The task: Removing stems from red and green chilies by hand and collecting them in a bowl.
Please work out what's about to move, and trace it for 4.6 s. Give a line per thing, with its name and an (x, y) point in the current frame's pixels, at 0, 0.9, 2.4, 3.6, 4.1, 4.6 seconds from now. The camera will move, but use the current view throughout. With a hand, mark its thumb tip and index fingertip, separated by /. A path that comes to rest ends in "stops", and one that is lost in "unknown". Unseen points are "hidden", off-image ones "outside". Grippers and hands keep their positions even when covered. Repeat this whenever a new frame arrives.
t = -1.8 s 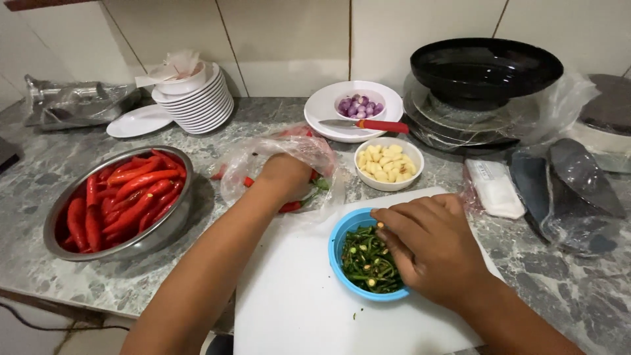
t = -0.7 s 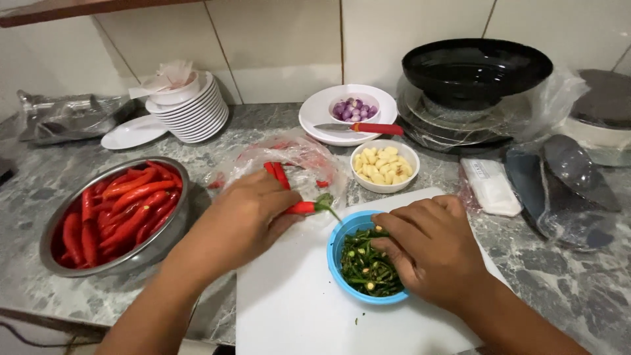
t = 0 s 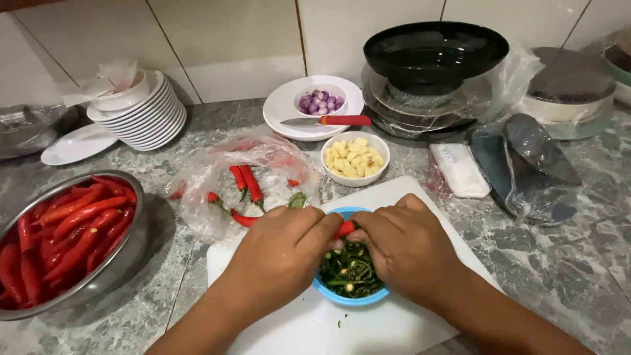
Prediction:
handful of red chilies: (340, 230) (329, 244) (340, 248) (338, 249) (337, 243) (335, 242)
left hand: (339, 234)/(336, 221) (334, 250)/(343, 239) (339, 259)/(340, 242) (341, 254)/(343, 240) (337, 251)/(339, 235) (338, 251)/(339, 229)
right hand: (357, 225)/(354, 227) (363, 232)/(352, 245) (366, 240)/(363, 228) (360, 256)/(361, 242) (366, 247)/(367, 230) (367, 249)/(356, 234)

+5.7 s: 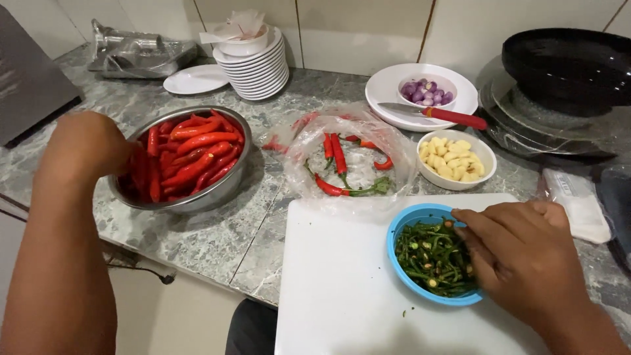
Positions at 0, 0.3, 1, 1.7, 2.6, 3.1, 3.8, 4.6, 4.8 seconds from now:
long red chilies: (338, 155) (338, 155) (351, 162) (373, 174) (445, 238) (465, 245) (333, 111) (234, 126) (230, 115)
left hand: (138, 145)/(108, 171) (142, 152)/(134, 155) (329, 175)/(341, 171) (379, 184)/(393, 167) (449, 245)/(448, 228) (457, 256)/(463, 240) (335, 121)/(339, 88) (233, 130)/(248, 136) (209, 132)/(230, 119)
right hand: (464, 230)/(459, 216) (463, 229)/(457, 219) (472, 234)/(455, 213) (488, 230)/(458, 211) (450, 237)/(468, 255) (481, 243)/(478, 268) (449, 243)/(447, 217) (463, 229)/(457, 219) (463, 229)/(458, 220)

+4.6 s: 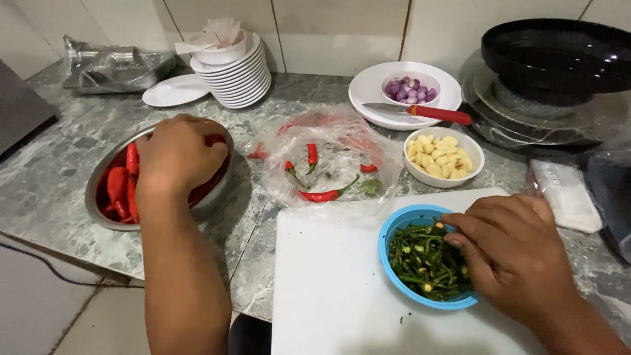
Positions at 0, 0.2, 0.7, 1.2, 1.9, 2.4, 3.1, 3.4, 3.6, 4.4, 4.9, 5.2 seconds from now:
long red chilies: (212, 141) (208, 129) (190, 138) (80, 136) (120, 178) (120, 171) (121, 159) stops
red chilies: (313, 154) (313, 154) (313, 154) (313, 154) (313, 154) (313, 154) (328, 170) (339, 182) (378, 184) (436, 230) (448, 252) (444, 246)
left hand: (211, 145)/(229, 149) (186, 149)/(209, 133) (186, 178)/(195, 172) (80, 159)/(62, 132) (109, 161)/(126, 161) (184, 151)/(185, 143) (317, 163)/(322, 155) (333, 199)/(349, 193) (394, 205)/(387, 196) (430, 242)/(436, 217) (446, 264)/(447, 247) (443, 255)/(452, 246)
right hand: (452, 232)/(445, 222) (452, 232)/(447, 222) (452, 234)/(445, 225) (451, 236)/(446, 227) (453, 234)/(447, 227) (447, 240)/(442, 228) (450, 236)/(446, 227) (436, 249)/(445, 230) (461, 234)/(456, 215) (449, 244)/(452, 230) (466, 240)/(466, 266) (481, 237)/(452, 230)

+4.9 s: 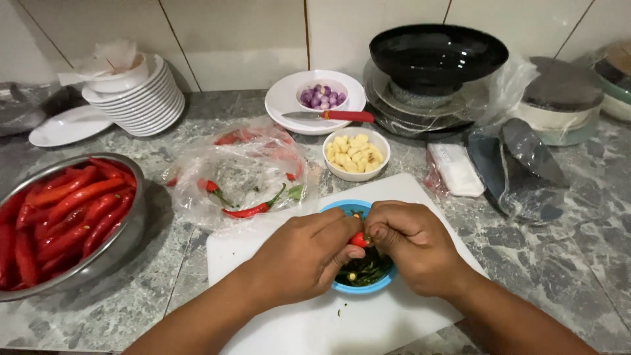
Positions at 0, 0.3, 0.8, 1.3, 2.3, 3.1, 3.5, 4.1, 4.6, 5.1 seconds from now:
clear plastic bag: (245, 172) (245, 172) (245, 172) (245, 172) (245, 172) (245, 172) (245, 172) (241, 164) (236, 160) (242, 164)
red chilies: (358, 240) (346, 236) (345, 223) (359, 238) (340, 212) outside outside (7, 245) stops
left hand: (358, 251)/(358, 235) (344, 244)/(358, 234) (345, 230)/(351, 210) (360, 246)/(366, 227) (340, 213)/(339, 204) outside (4, 212)/outside (201, 176)/(230, 130) (190, 145)/(186, 132) (178, 135)/(177, 127)
right hand: (369, 226)/(377, 248) (380, 220)/(361, 219) (367, 233)/(363, 209) (385, 215)/(380, 226) (372, 212)/(361, 198) (390, 215)/(382, 200) (389, 218)/(384, 208) (385, 226)/(375, 216) (294, 236)/(244, 213) (231, 179)/(232, 175)

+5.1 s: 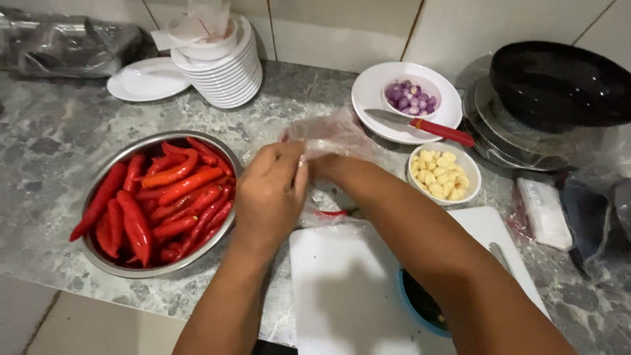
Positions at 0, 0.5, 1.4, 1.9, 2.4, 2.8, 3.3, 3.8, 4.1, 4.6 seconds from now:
clear plastic bag: (325, 163) (329, 168) (343, 164) (345, 166) (340, 183) (329, 156) (331, 159) (337, 159) stops
slender red chili: hidden hidden hidden hidden hidden hidden hidden hidden (319, 184) (399, 215)
left hand: (303, 153)/(305, 146) (289, 148)/(289, 140) (315, 158)/(314, 150) (308, 154)/(308, 149) (299, 171)/(296, 161) (295, 191)/(309, 157) (281, 201)/(301, 162) (300, 189)/(306, 162) (293, 194)/(301, 162) (392, 224)/(393, 204)
right hand: (305, 170)/(305, 164) (306, 189)/(305, 181) (344, 149)/(345, 151) (342, 168)/(348, 169) (340, 217)/(311, 181) (331, 187)/(322, 184) (320, 201)/(313, 186) (318, 186)/(326, 196) (334, 190)/(342, 200) (441, 229)/(431, 222)

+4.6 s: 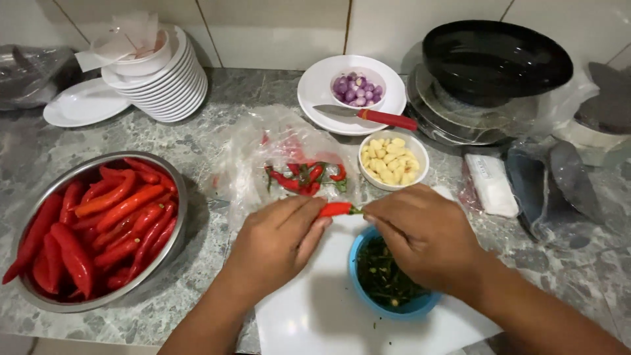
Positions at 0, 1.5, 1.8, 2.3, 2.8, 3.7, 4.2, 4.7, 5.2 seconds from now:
slender red chili: (331, 210) (368, 228) (363, 223) (355, 217) (348, 211) (354, 236) (349, 251) (353, 261) (357, 259)
left hand: (326, 220)/(325, 201) (373, 232)/(391, 223) (362, 222)/(377, 192) (346, 227)/(357, 194) (354, 216)/(365, 210) (364, 239)/(360, 233) (363, 237)/(363, 233) (363, 237)/(369, 233) (367, 243)/(366, 230)
right hand: (372, 218)/(364, 213) (414, 231)/(402, 225) (227, 222)/(240, 228) (239, 264)/(242, 255) (399, 248)/(390, 243) (391, 229)/(378, 233) (391, 229)/(381, 235) (406, 219)/(395, 216) (390, 231)/(385, 227)

